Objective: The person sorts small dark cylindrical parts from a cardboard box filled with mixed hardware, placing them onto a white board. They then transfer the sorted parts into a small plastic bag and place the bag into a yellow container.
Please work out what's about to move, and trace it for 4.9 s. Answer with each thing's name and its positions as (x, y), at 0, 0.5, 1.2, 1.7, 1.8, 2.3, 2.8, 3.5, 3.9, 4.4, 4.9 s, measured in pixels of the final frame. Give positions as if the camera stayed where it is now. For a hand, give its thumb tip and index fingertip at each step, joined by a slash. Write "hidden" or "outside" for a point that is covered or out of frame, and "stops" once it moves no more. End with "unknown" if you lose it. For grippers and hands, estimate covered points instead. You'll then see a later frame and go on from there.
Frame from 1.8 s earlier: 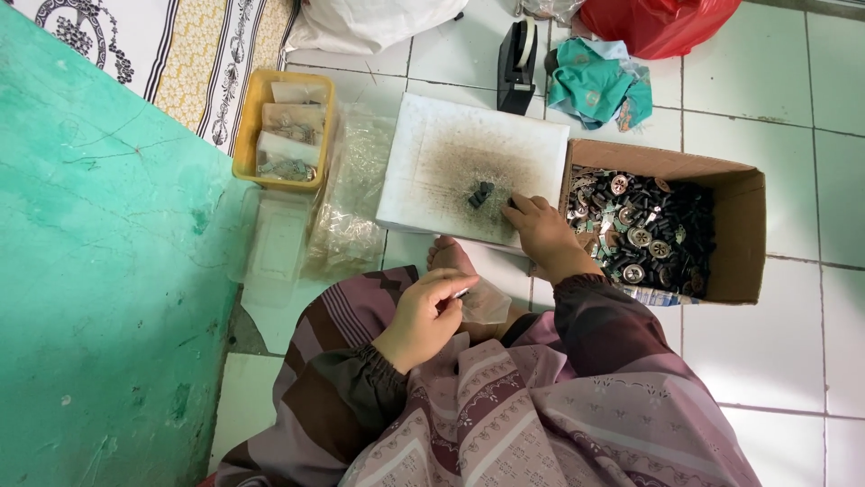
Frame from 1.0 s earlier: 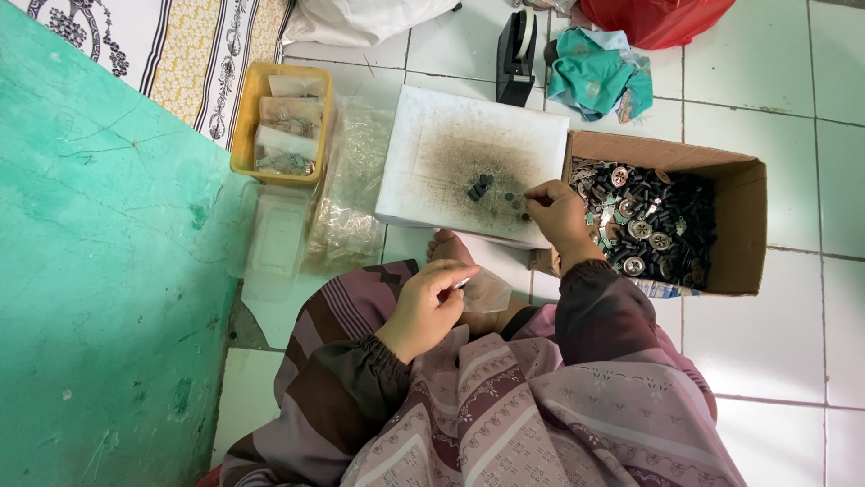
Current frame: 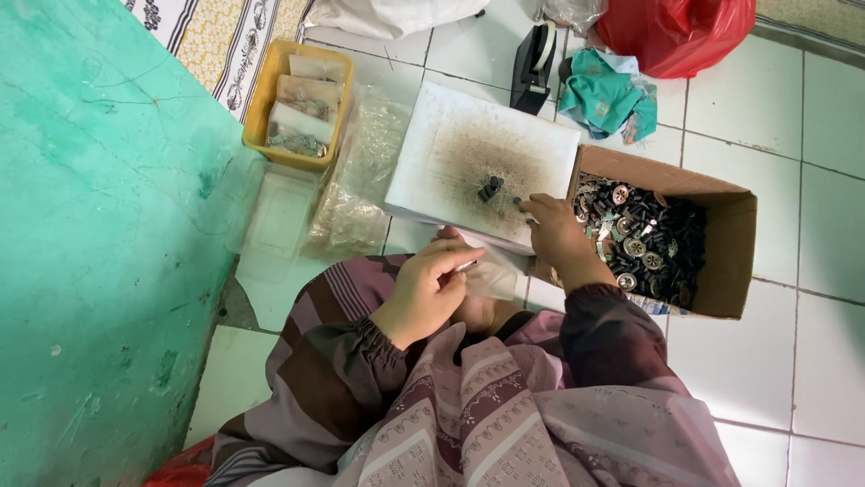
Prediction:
small clear plastic bag: (489, 279) (476, 287) (473, 288) (477, 280) (474, 282) (477, 282) (477, 287) (471, 282) (459, 272) (464, 273) (462, 279)
tiny dark discs: (520, 206) (518, 222) (522, 226) hidden hidden hidden hidden hidden hidden hidden hidden
left hand: (459, 275)/(485, 251) (446, 285)/(469, 264) (447, 287)/(466, 266) (451, 278)/(473, 257) (448, 279)/(468, 258) (452, 281)/(471, 259) (450, 283)/(475, 258) (444, 276)/(466, 255) (447, 263)/(465, 241) (438, 269)/(458, 247) (434, 276)/(455, 253)
right hand: (534, 221)/(523, 204) (526, 227)/(518, 225) (533, 221)/(534, 213) (518, 244)/(520, 221) (517, 243)/(516, 229) (523, 238)/(520, 232) (511, 203)/(506, 191) (508, 197)/(501, 181) (468, 259)/(456, 245) (482, 203)/(483, 180) (501, 206)/(492, 198)

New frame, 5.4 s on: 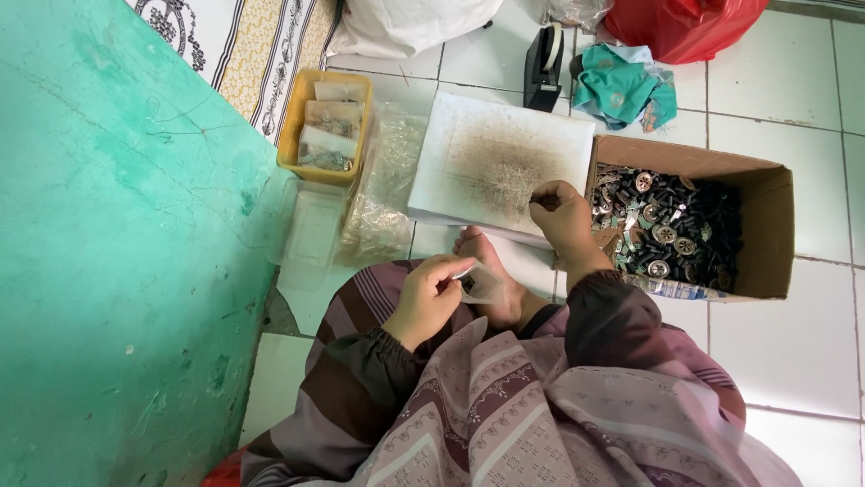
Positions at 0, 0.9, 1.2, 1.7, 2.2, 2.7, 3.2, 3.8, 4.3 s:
small clear plastic bag: (484, 284) (518, 294) (554, 328) (566, 185) (544, 187) (540, 169) (540, 174) (536, 186) (534, 196)
left hand: (455, 283)/(475, 257) (489, 283)/(505, 284) (533, 343)/(518, 334) (537, 155)/(558, 128) (515, 252)/(510, 244) (537, 200)/(542, 174) (536, 211)/(540, 180) (491, 226)/(506, 216) (503, 241)/(509, 233)
right hand: (535, 207)/(535, 195) (537, 299)/(544, 295) (583, 342)/(580, 336) (605, 169)/(612, 151) (545, 260)/(557, 237) (543, 195)/(545, 170) (544, 197)/(547, 191) (566, 234)/(556, 219) (545, 253)/(542, 240)

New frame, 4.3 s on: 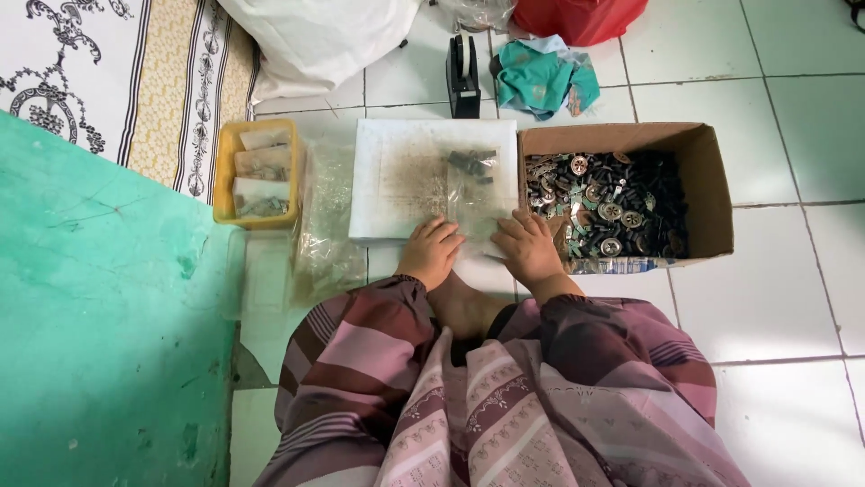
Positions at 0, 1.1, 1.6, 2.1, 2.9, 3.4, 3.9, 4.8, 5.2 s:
small clear plastic bag: (477, 198) (480, 192) (480, 195) (481, 201) (475, 198) (489, 171) (479, 218) stops
left hand: (456, 248)/(461, 238) (485, 236)/(486, 230) (475, 240)/(475, 226) (467, 234)/(468, 230) (470, 225)/(462, 226) (474, 160)/(469, 164) (464, 253)/(462, 245) (479, 250)/(478, 225) (477, 257)/(478, 226)
right hand: (501, 251)/(495, 239) (502, 231)/(517, 223) (499, 245)/(496, 231) (507, 235)/(505, 224) (492, 239)/(495, 226) (505, 165)/(505, 161) (502, 246)/(496, 241) (504, 229)/(509, 222) (500, 231)/(506, 224)

